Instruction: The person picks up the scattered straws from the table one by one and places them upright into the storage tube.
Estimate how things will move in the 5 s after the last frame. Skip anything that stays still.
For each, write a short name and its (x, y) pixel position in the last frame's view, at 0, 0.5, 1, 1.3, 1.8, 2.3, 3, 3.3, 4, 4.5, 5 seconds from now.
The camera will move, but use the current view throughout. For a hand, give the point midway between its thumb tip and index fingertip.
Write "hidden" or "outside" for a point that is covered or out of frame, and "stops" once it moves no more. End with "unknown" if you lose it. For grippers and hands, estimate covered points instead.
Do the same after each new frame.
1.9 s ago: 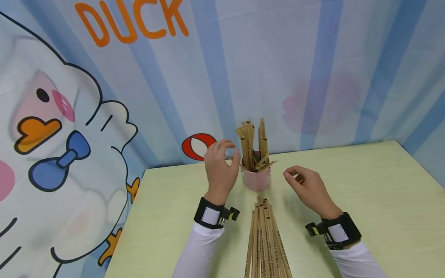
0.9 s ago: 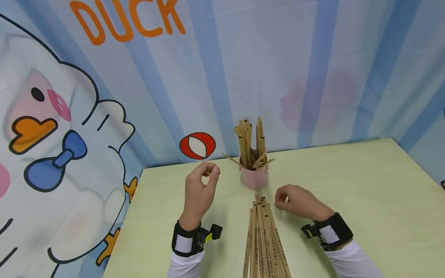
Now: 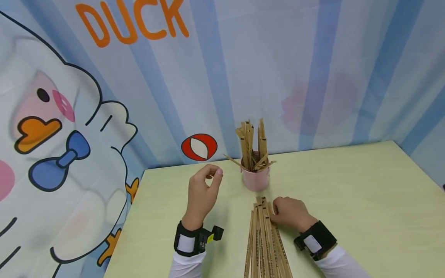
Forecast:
brown paper-wrapped straw: (280, 242) (285, 242) (288, 242) (289, 235) (301, 172) (301, 119) (261, 160) stops
left hand: (221, 169) (222, 169) (223, 169) (223, 170) (223, 169) (222, 169) (221, 169) (222, 170) (225, 171) (232, 174) (248, 211)
right hand: (271, 210) (271, 209) (273, 209) (276, 201) (305, 148) (305, 116) (265, 150) (265, 152) (279, 171) (279, 175) (278, 177)

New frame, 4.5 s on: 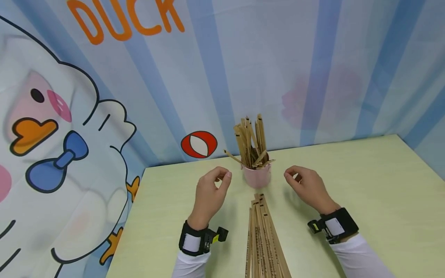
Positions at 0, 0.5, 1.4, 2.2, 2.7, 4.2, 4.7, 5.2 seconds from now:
brown paper-wrapped straw: (248, 243) (248, 243) (250, 243) (247, 237) (235, 203) (246, 159) hidden hidden
left hand: (232, 172) (249, 209) (245, 214) (245, 210) (232, 176) (245, 150) (242, 151) (222, 163)
right hand: (280, 172) (279, 174) (277, 175) (278, 176) (278, 176) (278, 177) (278, 178) (270, 186)

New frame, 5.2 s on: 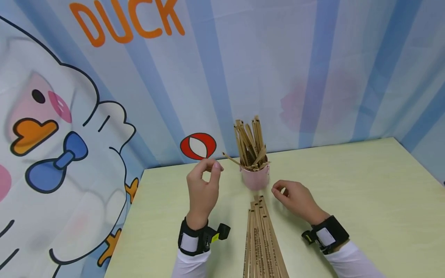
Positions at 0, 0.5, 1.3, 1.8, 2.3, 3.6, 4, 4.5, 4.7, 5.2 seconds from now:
brown paper-wrapped straw: hidden hidden (272, 251) (280, 250) (280, 235) (292, 115) (296, 118) (263, 151) (260, 155) (259, 155)
right hand: (269, 187) (265, 204) (267, 220) (269, 217) (270, 198) (315, 112) (315, 113) (270, 140) (263, 150) (268, 156)

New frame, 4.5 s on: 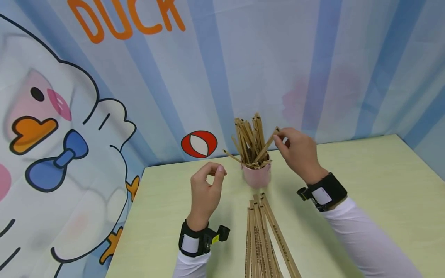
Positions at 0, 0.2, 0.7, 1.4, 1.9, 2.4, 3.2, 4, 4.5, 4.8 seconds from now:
brown paper-wrapped straw: hidden hidden (248, 245) (248, 245) (248, 245) (248, 244) (236, 222) (214, 137) (239, 145) (245, 155)
left hand: (223, 168) (224, 168) (224, 168) (232, 172) (242, 205) (243, 218) (227, 189) (201, 131) (233, 137) (243, 149)
right hand: (272, 138) (265, 148) (270, 154) (273, 177) stops

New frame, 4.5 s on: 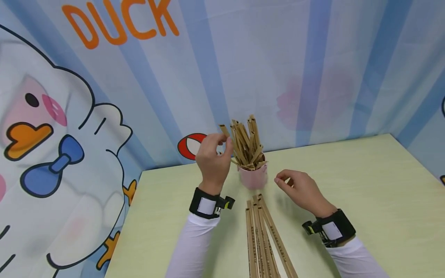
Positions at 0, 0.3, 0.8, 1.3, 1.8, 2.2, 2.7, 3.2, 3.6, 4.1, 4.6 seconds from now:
brown paper-wrapped straw: (232, 147) (239, 157) hidden hidden hidden hidden hidden hidden hidden hidden hidden
brown paper-wrapped straw: hidden hidden hidden (278, 237) (278, 237) (278, 237) (278, 237) (282, 234) (291, 200) (313, 131) (274, 137)
left hand: (228, 139) (239, 151) (237, 151) (215, 159) (210, 164) stops
right hand: (271, 177) (271, 177) (271, 178) (265, 189) (264, 198) (266, 207) (266, 209) (270, 207) (283, 178) (310, 130) (276, 130)

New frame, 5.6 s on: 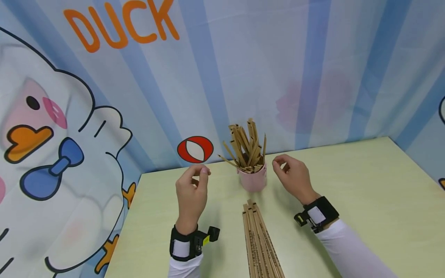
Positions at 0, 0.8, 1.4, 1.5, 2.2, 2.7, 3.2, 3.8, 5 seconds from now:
brown paper-wrapped straw: (248, 246) (248, 246) (249, 247) (249, 247) (247, 246) (243, 240) (237, 219) (206, 179) (236, 152)
left hand: (208, 168) (232, 184) (242, 219) (242, 219) (241, 218) (236, 211) (228, 189) (191, 167) (238, 149)
right hand: (269, 161) (272, 180) stops

